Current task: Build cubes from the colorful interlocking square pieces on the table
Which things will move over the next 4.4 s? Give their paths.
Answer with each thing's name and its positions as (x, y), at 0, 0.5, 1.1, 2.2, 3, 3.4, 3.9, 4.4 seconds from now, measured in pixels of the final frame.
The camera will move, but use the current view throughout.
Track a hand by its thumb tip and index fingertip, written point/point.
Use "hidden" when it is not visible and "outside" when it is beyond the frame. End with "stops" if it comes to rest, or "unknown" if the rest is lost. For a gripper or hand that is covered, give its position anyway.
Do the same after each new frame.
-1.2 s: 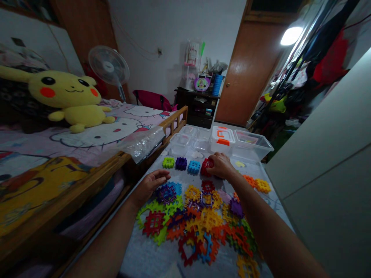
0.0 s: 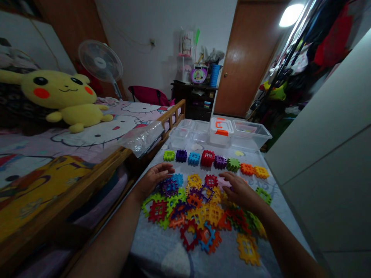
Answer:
dark indigo square pieces: (170, 186) (170, 186) (171, 187) (168, 184) (168, 183) (203, 189) (210, 191) (212, 191)
dark indigo square frame piece: (208, 192) (208, 192) (225, 188) (219, 186) (220, 188) (214, 190) stops
left hand: (169, 172)/(171, 167) (166, 168)/(166, 163) (168, 190)/(170, 187) (167, 186)/(175, 176) (167, 181)/(171, 178) (201, 184)/(206, 181) (206, 187)/(213, 180) (207, 199)/(218, 183)
right hand: (225, 187)/(217, 178) (211, 197)/(206, 186) (222, 189)/(221, 190) (221, 195)/(218, 180) (221, 196)/(217, 182) (216, 198)/(212, 181) (214, 201)/(208, 183) (215, 201)/(215, 179)

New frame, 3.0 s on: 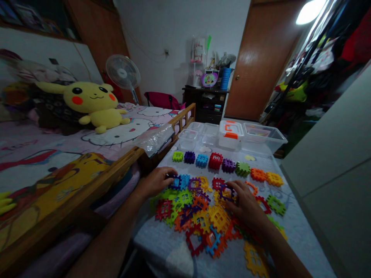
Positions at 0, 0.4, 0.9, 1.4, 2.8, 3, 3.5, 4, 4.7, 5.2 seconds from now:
dark indigo square pieces: (175, 182) (209, 190) (216, 193) (218, 193) (204, 177) (190, 155) stops
dark indigo square frame piece: (227, 192) (221, 192) (218, 194) (219, 194) (204, 178) (190, 156) (191, 155) (191, 155) hidden hidden
left hand: (174, 180)/(179, 178) (207, 186)/(213, 184) (211, 189)/(219, 183) (213, 202)/(224, 185) (202, 185)/(207, 172) (190, 163)/(193, 153) (188, 160)/(191, 151) (188, 161)/(193, 153) (189, 191)/(196, 177) (194, 189)/(200, 175)
right hand: (228, 200)/(224, 185) (222, 201)/(218, 184) (220, 204)/(215, 185) (221, 204)/(222, 182) (228, 198)/(226, 181) (232, 195)/(228, 181) (233, 194)/(229, 183) (233, 194)/(228, 183) (239, 190)/(235, 183) (241, 189)/(236, 183)

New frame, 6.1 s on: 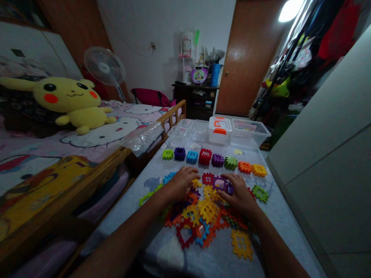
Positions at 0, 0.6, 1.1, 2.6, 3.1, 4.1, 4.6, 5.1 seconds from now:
purple window-pattern square piece: (220, 184) (217, 189) (216, 190) (215, 190) (216, 187) (216, 190) (218, 188) (219, 156)
purple square piece: hidden hidden hidden (191, 186) (207, 186) (216, 191) (218, 190) (218, 157)
left hand: (191, 185)/(202, 181) (193, 189)/(198, 192) (195, 187)/(196, 191) (185, 185)/(192, 180) (199, 185)/(203, 188) (165, 169)/(166, 167) (167, 171)/(169, 170) (166, 171)/(168, 170)
right hand: (220, 191)/(219, 178) (217, 197)/(216, 182) (216, 195)/(216, 180) (216, 197)/(215, 179) (216, 193)/(214, 178) (215, 197)/(214, 180) (216, 195)/(215, 183) (220, 161)/(219, 153)

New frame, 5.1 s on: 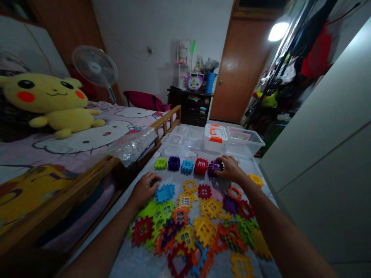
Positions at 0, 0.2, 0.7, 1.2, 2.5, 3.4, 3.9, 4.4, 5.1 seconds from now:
solid purple square piece: (230, 205) (230, 205) (230, 205) (227, 199) (223, 198) (223, 170) (215, 166) stops
dark red heart-cutout square piece: (180, 260) (180, 260) (180, 260) (180, 260) (182, 251) (174, 223) (169, 234) stops
left hand: (159, 183)/(161, 182) (158, 183)/(161, 182) (160, 183)/(160, 182) (159, 183)/(160, 182) (185, 274)/(196, 232) (180, 239)/(188, 208) (169, 204)/(171, 187) (169, 180)/(169, 176) (168, 183)/(168, 180)
right hand: (216, 172)/(215, 162) (214, 172)/(214, 163) (237, 195)/(233, 188) (230, 199)/(227, 198) (225, 205)/(223, 193) (223, 177)/(220, 166) (218, 171)/(215, 161) (220, 204)/(214, 195) (217, 212)/(211, 200)

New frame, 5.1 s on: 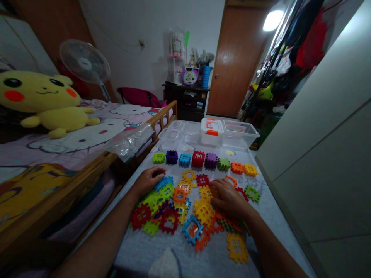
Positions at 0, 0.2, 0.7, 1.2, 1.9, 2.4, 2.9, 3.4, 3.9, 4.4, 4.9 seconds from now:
yellow square frame piece: hidden hidden (219, 195) (218, 190) (212, 189) (219, 187) (219, 187) (219, 187) (229, 180) (251, 166) (252, 168)
yellow window-pattern square piece: (206, 193) (206, 193) (206, 193) (206, 193) (206, 193) (219, 198) stops
right hand: (214, 199)/(208, 189) (214, 199)/(206, 186) (218, 191)/(210, 185) (226, 190)/(220, 188) (212, 195)/(207, 188) (227, 187)/(224, 187) (221, 193)/(218, 180) (221, 193)/(217, 180) (231, 186)/(227, 170) (253, 173)/(248, 159) (251, 176)/(248, 162)

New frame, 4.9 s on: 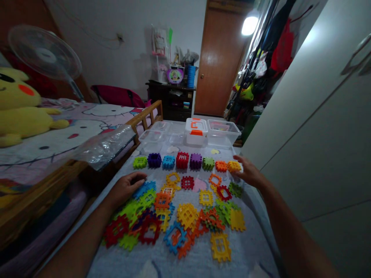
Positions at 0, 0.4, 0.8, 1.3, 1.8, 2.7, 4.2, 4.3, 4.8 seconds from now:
yellow window-pattern square piece: (206, 198) (204, 196) (206, 186) (203, 195) (202, 194) (198, 194) (202, 190) (201, 190) (233, 162)
yellow window-pattern square piece: (187, 215) (187, 215) (187, 215) (187, 215) (187, 215) (198, 194) (201, 190) (201, 190) (233, 162)
right hand: (233, 173)/(231, 160) (208, 199)/(204, 195) (206, 186)/(205, 188) (202, 202)/(201, 197) (202, 204)/(197, 188) (201, 194)/(202, 193) (204, 199)/(197, 185) (203, 201)/(198, 188) (233, 170)/(230, 160)

